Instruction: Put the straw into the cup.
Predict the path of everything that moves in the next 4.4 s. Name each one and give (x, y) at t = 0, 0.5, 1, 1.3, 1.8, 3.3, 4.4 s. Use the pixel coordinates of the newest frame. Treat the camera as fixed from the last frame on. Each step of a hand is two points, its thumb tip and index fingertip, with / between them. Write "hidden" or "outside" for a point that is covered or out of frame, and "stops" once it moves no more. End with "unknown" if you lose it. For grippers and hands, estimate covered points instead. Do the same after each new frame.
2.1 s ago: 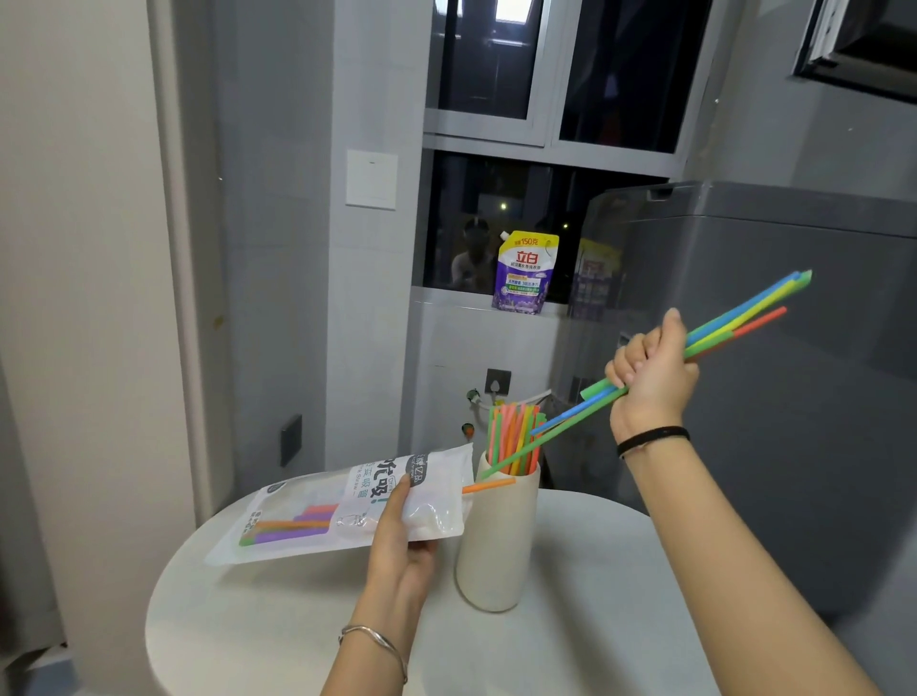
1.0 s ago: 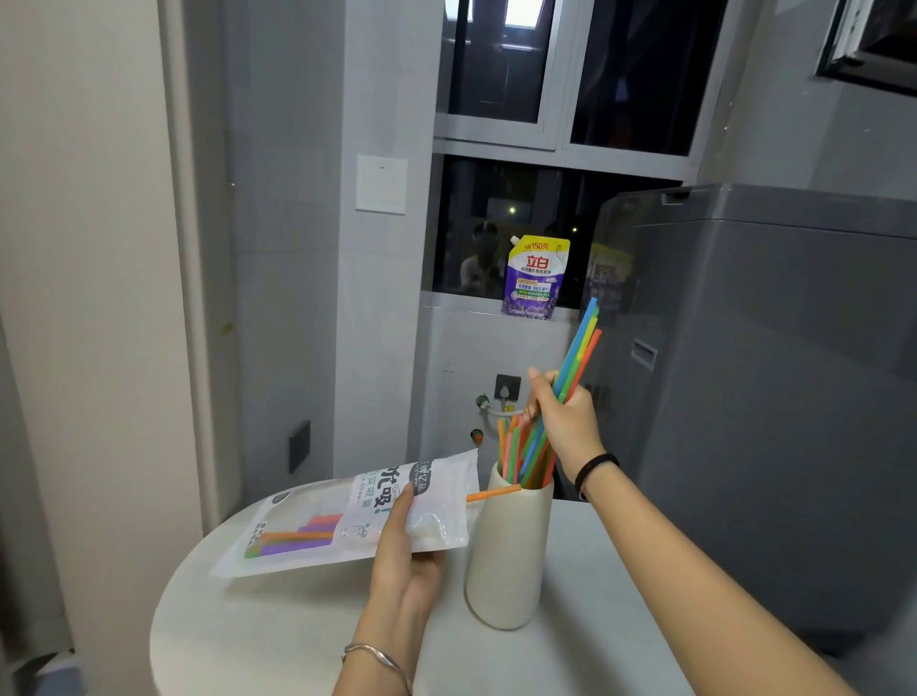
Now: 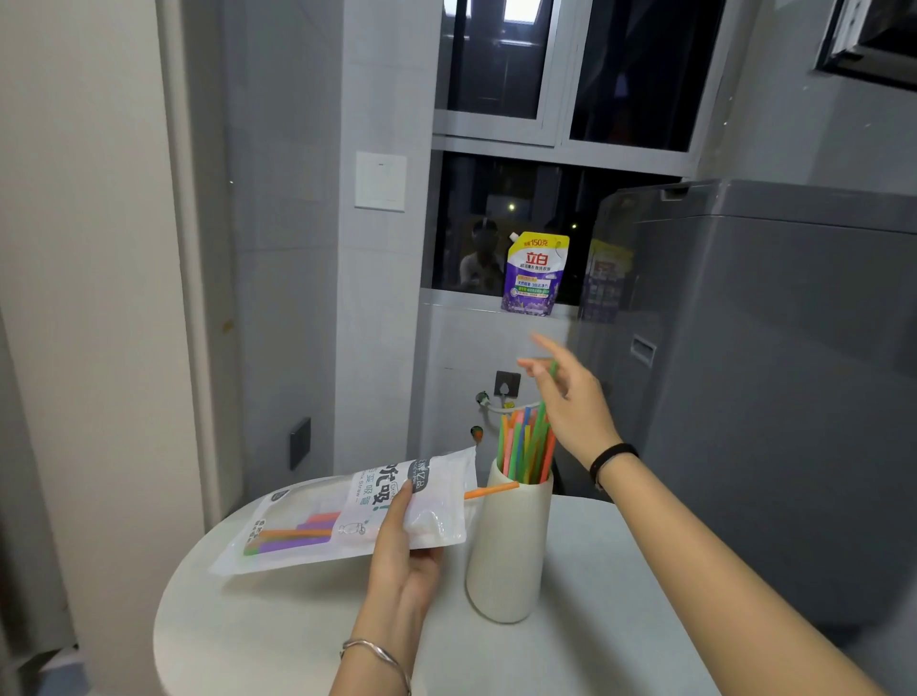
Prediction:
white plastic straw wrapper: (352, 512) (352, 513) (318, 469) (369, 408) (310, 474) (356, 511) (359, 519)
bunch of pink, orange and green straws: hidden hidden hidden (398, 461) (364, 497) (508, 501) (643, 359)
left hand: (420, 480)/(410, 473) (421, 481)/(411, 474) (422, 470)/(405, 460) (460, 477)/(443, 462) (409, 473)/(396, 462) (428, 491)/(425, 484) (429, 492)/(421, 484)
right hand: (533, 365)/(531, 330) (491, 429)/(501, 391) (509, 479)/(491, 467) (502, 506)/(478, 487) (478, 492)/(471, 503) (525, 474)/(499, 480) (643, 294)/(644, 338)

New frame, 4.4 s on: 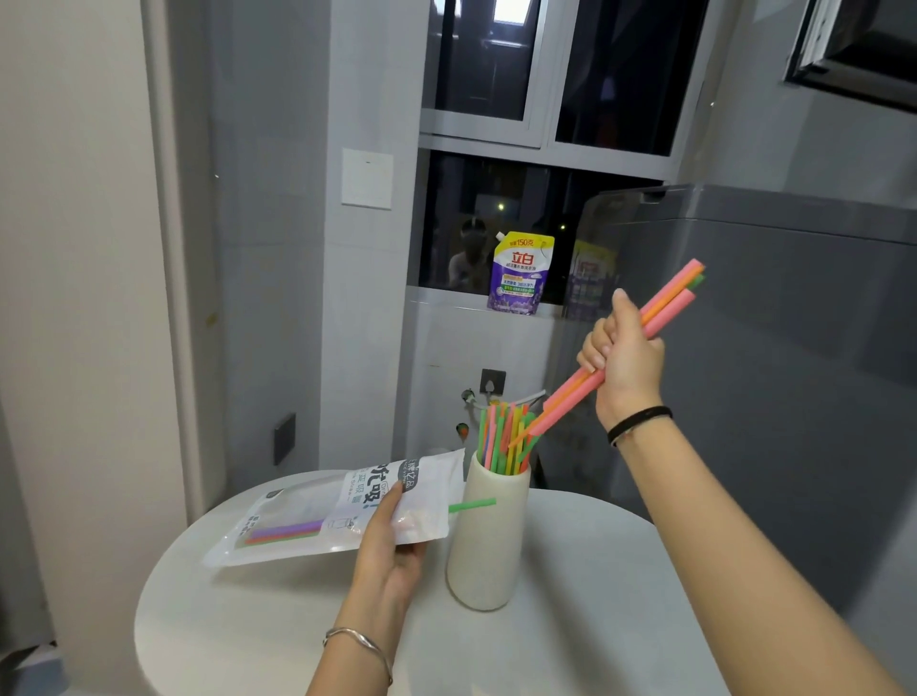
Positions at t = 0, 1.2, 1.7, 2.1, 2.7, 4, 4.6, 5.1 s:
white plastic straw wrapper: (341, 509) (346, 503) (344, 503) (343, 505) (341, 506) (338, 414) (281, 506) (306, 508)
bunch of pink, orange and green straws: (613, 354) (535, 387) (514, 430) (510, 439) (505, 442) hidden hidden hidden
bunch of purple, red, green and pink straws: hidden hidden hidden hidden hidden (365, 458) (414, 502) (479, 504)
left hand: (410, 483)/(402, 475) (412, 477)/(406, 473) (409, 478)/(406, 476) (410, 479)/(407, 475) (410, 480)/(403, 472) (425, 473)/(408, 463) (364, 478)/(363, 472) (384, 481)/(380, 475)
right hand: (614, 292)/(614, 334) (514, 341)/(517, 378) (518, 365)/(501, 371) (504, 387)/(512, 335) (485, 431)/(498, 387) (447, 508)/(428, 498) (507, 471)/(500, 482) (511, 469)/(489, 491)

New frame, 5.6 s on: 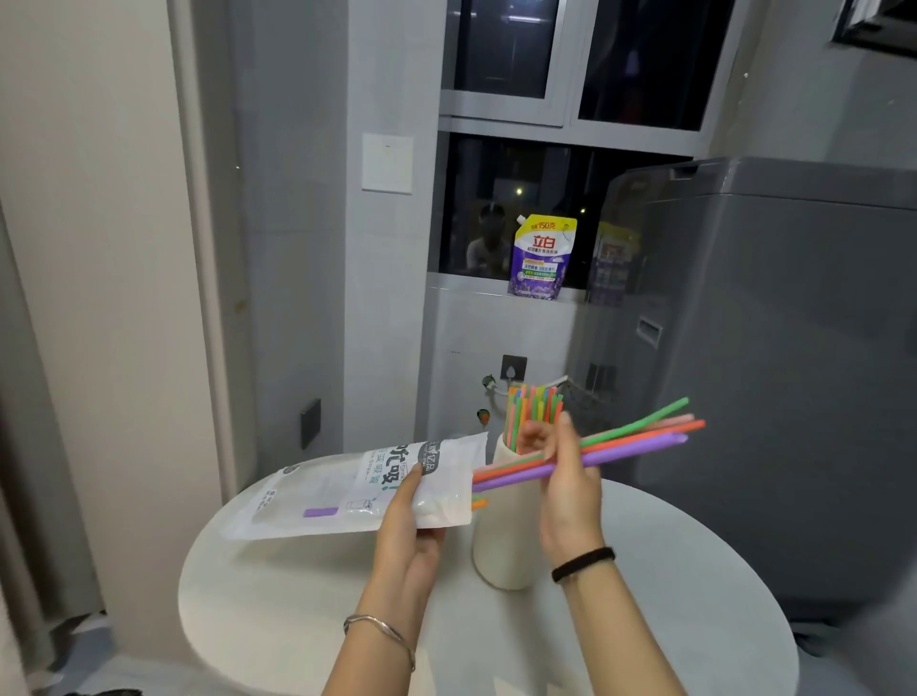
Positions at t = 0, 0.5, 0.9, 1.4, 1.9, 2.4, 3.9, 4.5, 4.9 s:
white plastic straw wrapper: (361, 491) (351, 491) (350, 489) (353, 489) (353, 488) (352, 488) (358, 486) (359, 486) (329, 446)
bunch of purple, red, green and pink straws: (580, 453) (612, 353) (600, 343) (567, 352) (566, 357) (549, 377) (530, 419) (526, 414) (538, 428)
bunch of purple, green and orange straws: hidden (340, 509) (340, 507) (343, 507) (344, 506) (342, 506) (347, 506) (348, 504) (313, 452)
left hand: (431, 466)/(430, 459) (418, 462)/(410, 455) (417, 458)/(410, 451) (418, 459)/(410, 453) (419, 459)/(412, 451) (417, 459)/(410, 451) (422, 461)/(416, 454) (426, 459)/(423, 456) (420, 456)/(407, 450)
right hand: (560, 412)/(538, 443) (599, 313)/(600, 356) (578, 310)/(576, 348) (545, 322)/(544, 356) (545, 341)/(527, 341) (515, 360)/(515, 361) (502, 397)/(511, 349) (502, 402)/(513, 362) (475, 498)/(444, 499)

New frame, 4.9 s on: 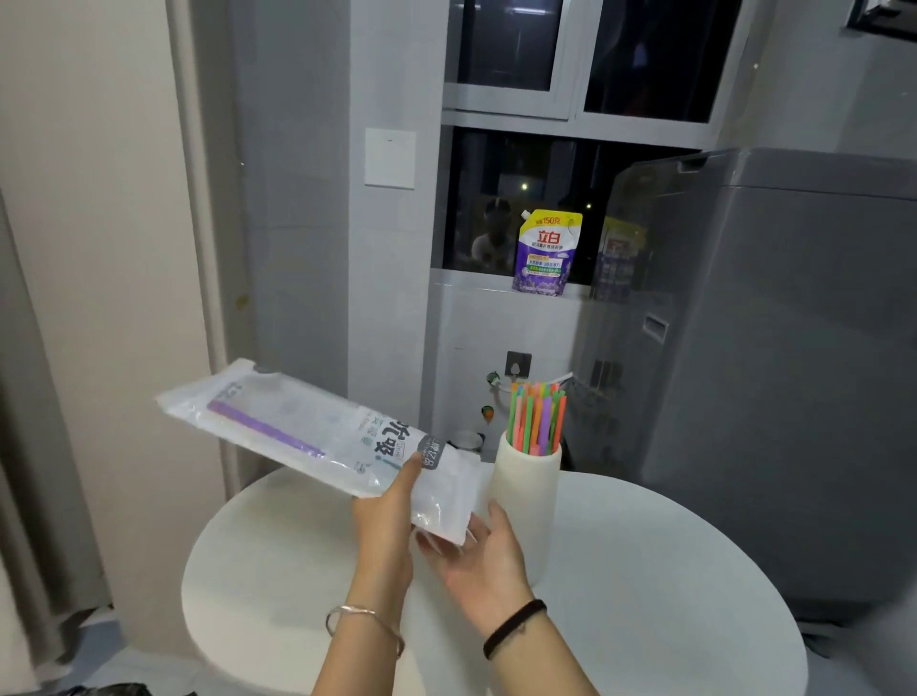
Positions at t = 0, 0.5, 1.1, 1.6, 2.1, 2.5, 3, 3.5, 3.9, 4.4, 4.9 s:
white plastic straw wrapper: (330, 443) (372, 401) (271, 473) (312, 487) (349, 487) (355, 485) (364, 484) stops
bunch of purple, green and orange straws: (314, 449) (393, 455) (425, 497) (484, 486) (555, 464) (689, 378) (659, 369) (575, 374) (558, 399) (549, 413) (543, 421)
left hand: (422, 454)/(408, 447) (438, 467)/(426, 454) (373, 460)/(353, 455) (402, 464)/(392, 464) (430, 463)/(417, 458) (434, 460)/(425, 458) (445, 461)/(437, 458) (439, 459)/(430, 454) stops
right hand: (478, 497)/(446, 497) (447, 518)/(432, 516) (515, 461)/(510, 495) (513, 454)/(491, 476) (532, 438)/(515, 465) (669, 347)/(647, 386) (624, 348)/(613, 382) (538, 380)/(548, 408) (528, 402)/(538, 414) (534, 401)/(545, 395) (522, 432)/(534, 373)

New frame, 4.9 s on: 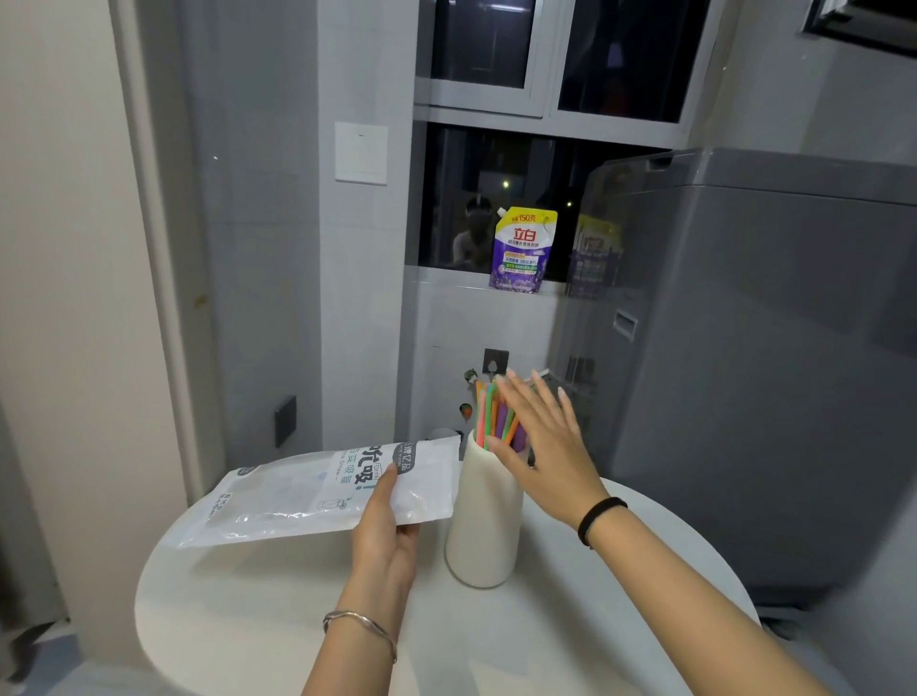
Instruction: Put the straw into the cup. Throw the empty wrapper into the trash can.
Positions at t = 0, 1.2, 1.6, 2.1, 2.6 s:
white plastic straw wrapper: (324, 494) (329, 480) (366, 546) (366, 462) (323, 471)
left hand: (402, 464)/(392, 460) (331, 433)/(261, 404) (357, 486)/(338, 516) (321, 469)/(332, 493) (286, 505)/(248, 481)
right hand: (486, 431)/(498, 372) (447, 469)/(449, 511) (470, 458)/(467, 448) (400, 487)/(391, 497) (364, 514)/(393, 509)

